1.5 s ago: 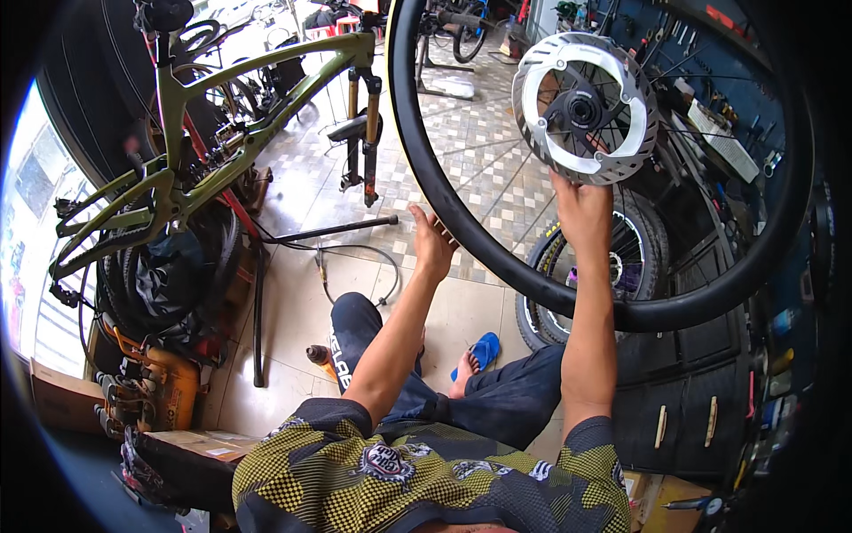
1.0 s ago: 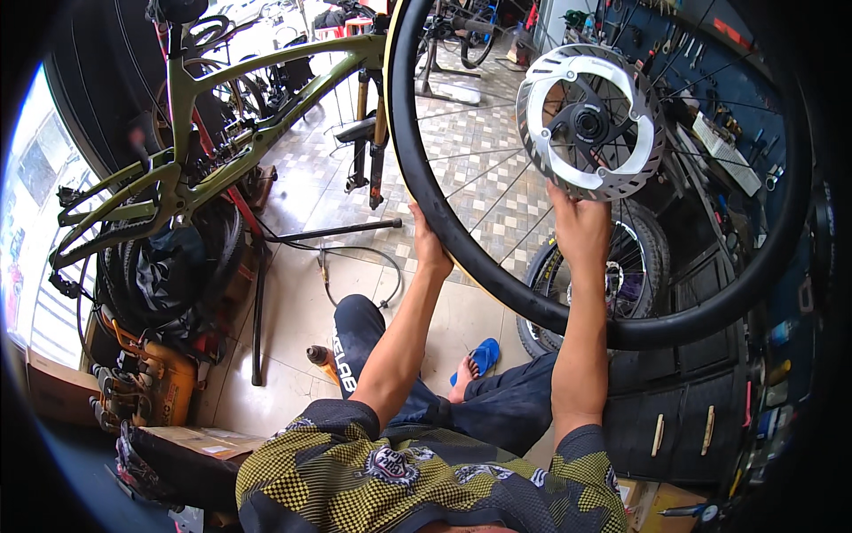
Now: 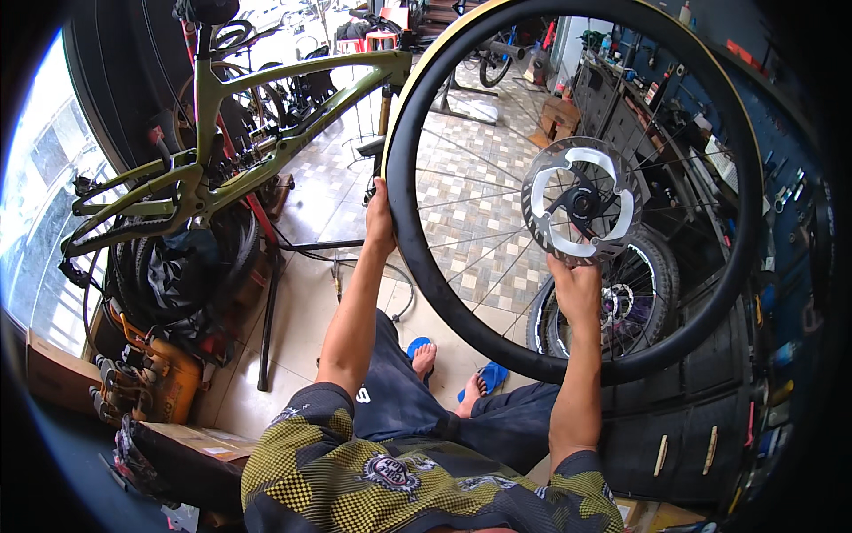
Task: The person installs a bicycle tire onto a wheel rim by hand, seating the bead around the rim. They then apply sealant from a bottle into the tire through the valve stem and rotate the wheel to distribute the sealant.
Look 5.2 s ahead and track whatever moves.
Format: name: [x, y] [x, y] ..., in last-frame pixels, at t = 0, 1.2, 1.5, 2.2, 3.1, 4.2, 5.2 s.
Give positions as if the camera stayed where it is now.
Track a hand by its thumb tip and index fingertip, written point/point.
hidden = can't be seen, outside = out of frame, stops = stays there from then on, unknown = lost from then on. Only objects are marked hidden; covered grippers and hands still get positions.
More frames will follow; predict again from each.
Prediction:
black bicycle wheel with tan-wall tire: [579, 203] [555, 255] [547, 267] [541, 275] [538, 265] [502, 282] [506, 291]
left hand: [375, 177]/[405, 187] [361, 166]/[380, 179] [363, 144]/[383, 160] [373, 131]/[384, 144] [429, 84]/[410, 113] [492, 245]/[481, 234] [510, 251]/[497, 245]
right hand: [548, 254]/[560, 228] [535, 313]/[550, 286] [526, 323]/[546, 287] [522, 321]/[533, 297] [512, 306]/[516, 296] [503, 249]/[512, 233] [516, 251]/[524, 249]

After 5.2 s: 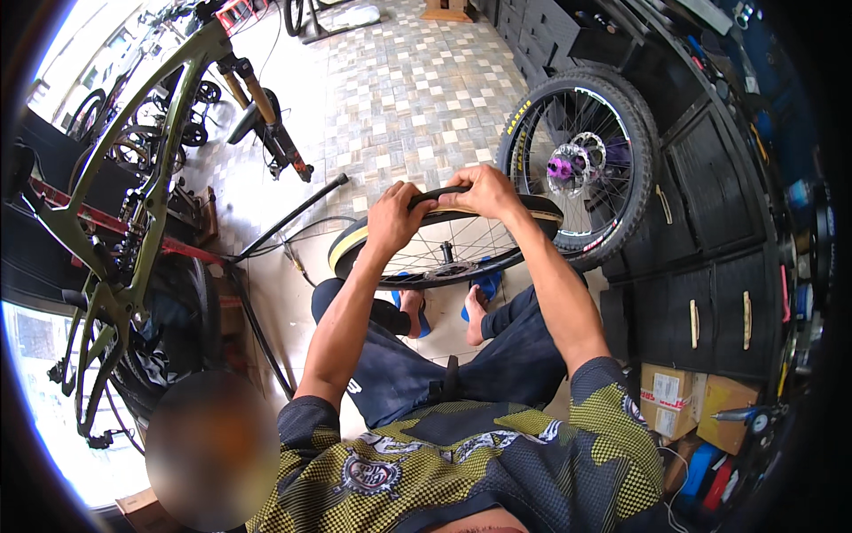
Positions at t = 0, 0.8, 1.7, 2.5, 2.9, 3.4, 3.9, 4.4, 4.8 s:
black bicycle wheel with tan-wall tire: [447, 251] [432, 252] [429, 247] [426, 252] [414, 255] [410, 251] [414, 248] [410, 254] [414, 238]
left hand: [433, 202]/[416, 200] [420, 206]/[407, 199] [417, 197]/[413, 192] [397, 196]/[386, 194] [397, 207]/[386, 189] [400, 203]/[390, 198] [403, 182]/[391, 184] [377, 223]/[368, 193] [368, 236]/[359, 210]
right hand: [439, 201]/[451, 189] [424, 204]/[432, 191] [430, 194]/[437, 187] [439, 197]/[446, 175] [412, 204]/[418, 184] [409, 202]/[415, 191] [409, 179]/[417, 173] [469, 220]/[472, 188] [474, 250]/[479, 219]

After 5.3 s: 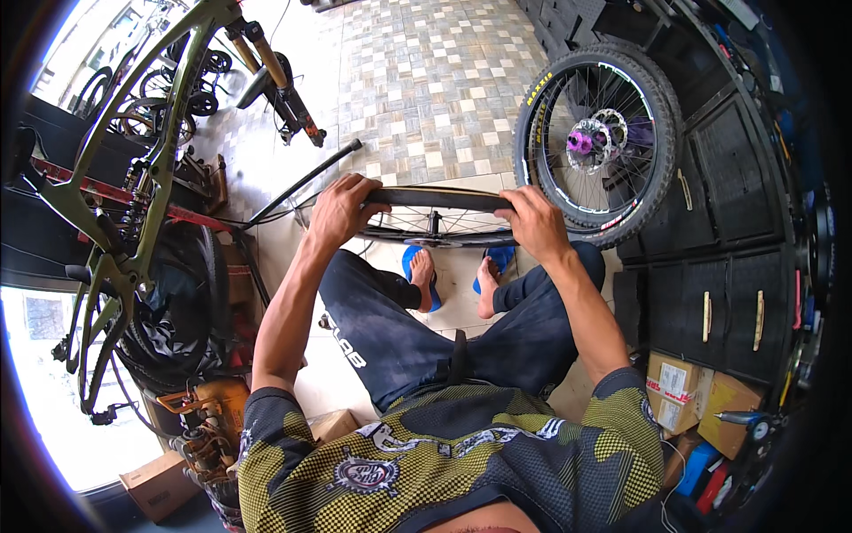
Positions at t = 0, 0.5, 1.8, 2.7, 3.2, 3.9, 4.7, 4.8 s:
black bicycle wheel with tan-wall tire: [434, 219] [434, 216] [427, 218] [426, 251] [419, 222] [406, 100] [384, 110] [383, 123]
left hand: [387, 209]/[378, 186] [388, 190]/[371, 176] [329, 219]/[319, 201] [292, 243]/[306, 251] [286, 216]/[291, 216] [190, 219]/[223, 208] [181, 226]/[207, 218] [175, 221]/[200, 221]
right hand: [500, 211]/[505, 194] [506, 197]/[519, 174] [530, 208]/[544, 192] [561, 211]/[551, 230] [545, 226]/[547, 231] [673, 151]/[637, 139] [692, 112]/[667, 96] [692, 117]/[660, 100]

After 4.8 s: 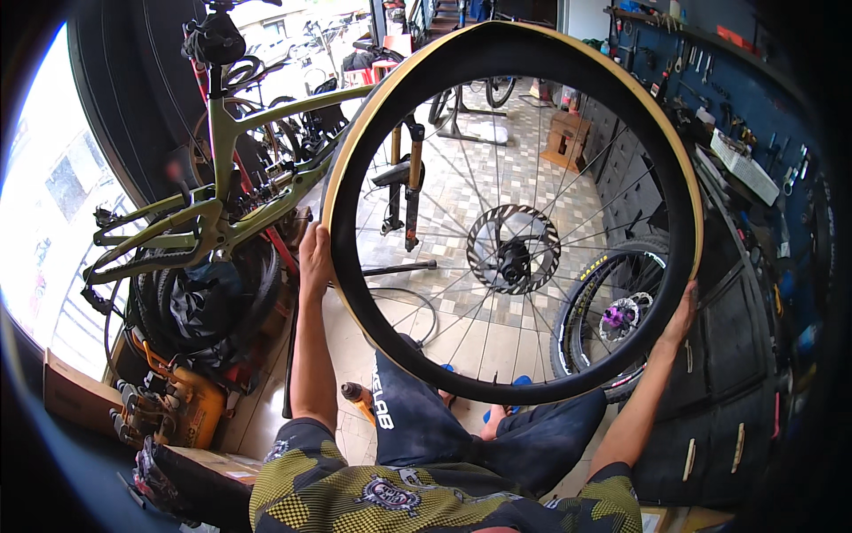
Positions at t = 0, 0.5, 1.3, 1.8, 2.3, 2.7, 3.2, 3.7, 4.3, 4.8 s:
black bicycle wheel with tan-wall tire: [514, 245] [508, 264] [500, 280] [507, 289] [515, 301] [532, 316] [536, 323] [564, 326] stops
left hand: [319, 226]/[331, 240] [315, 230]/[334, 241] [305, 218]/[319, 236] [327, 197]/[325, 214] [327, 193]/[330, 215] [363, 186]/[364, 202] [400, 171]/[382, 192] [462, 155]/[444, 168] [506, 134]/[478, 150] [484, 119]/[471, 146]
right hand: [694, 282]/[677, 273] [686, 261]/[674, 267] [678, 251]/[668, 263] [687, 250]/[672, 256] [695, 238]/[679, 245] [687, 205]/[683, 218] [681, 188]/[681, 201] [522, 185]/[540, 119] [514, 119]/[531, 120] [556, 111]/[584, 119]

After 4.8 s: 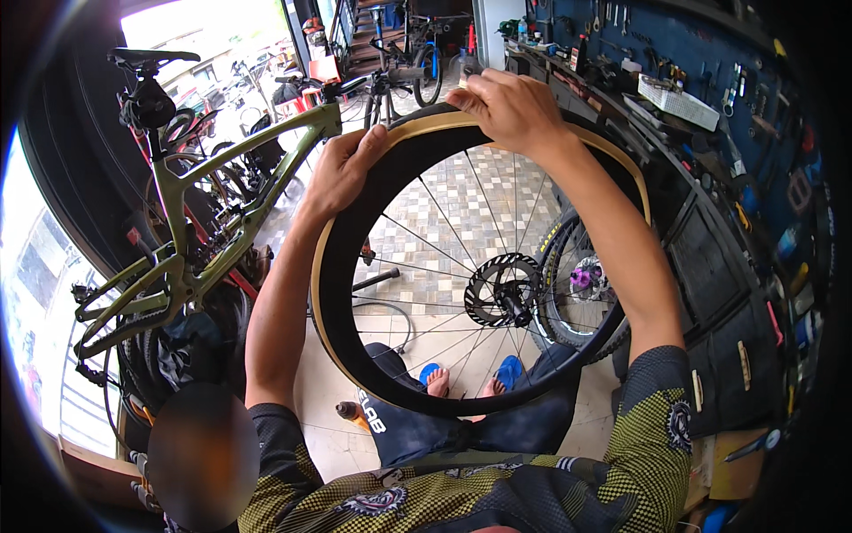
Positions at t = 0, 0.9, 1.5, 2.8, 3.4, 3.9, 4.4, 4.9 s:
black bicycle wheel with tan-wall tire: [503, 288] [491, 293] [508, 280] [530, 269] [480, 258] [470, 280] [435, 319] [432, 305]
left hand: [382, 126]/[382, 153] [412, 108]/[398, 128] [400, 126]/[403, 147] [378, 261]/[387, 225] [413, 336]/[405, 305] [446, 361]/[442, 332] [419, 236]/[434, 255] [389, 215]/[405, 236]
right hand: [444, 100]/[480, 99] [410, 98]/[439, 120] [478, 83]/[499, 98] [618, 139]/[594, 136] [527, 146]/[516, 149] [477, 198]/[464, 216] [435, 271]/[434, 276] [426, 329]/[417, 340]

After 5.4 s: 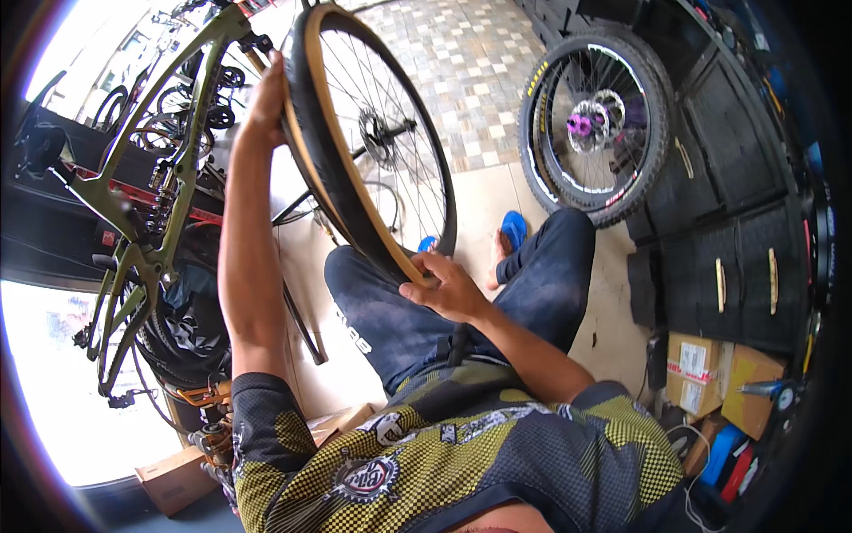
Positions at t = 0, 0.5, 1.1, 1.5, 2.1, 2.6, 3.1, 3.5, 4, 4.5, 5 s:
black bicycle wheel with tan-wall tire: [381, 137] [368, 96] [368, 65] [334, 49] [353, 67] [362, 95] [372, 138] [361, 139] [381, 135] [393, 131] [398, 150]
left hand: [272, 52]/[307, 72] [149, 83]/[197, 73] [93, 208]/[133, 165] [90, 238]/[107, 216] [131, 291]/[171, 314] [158, 305]/[204, 352] [166, 347]/[218, 370] [153, 321]/[197, 346] [158, 322]/[208, 344] [156, 338]/[197, 312] [165, 350]/[195, 278]
right hand: [402, 296]/[408, 278] [473, 250]/[471, 234] [508, 160]/[491, 159] [510, 124]/[505, 125] [529, 132]/[540, 109] [480, 125]/[496, 83] [470, 159]/[472, 126] [486, 154]/[487, 129] [495, 150]/[502, 132] [511, 132]/[514, 140] [510, 129]/[513, 127]

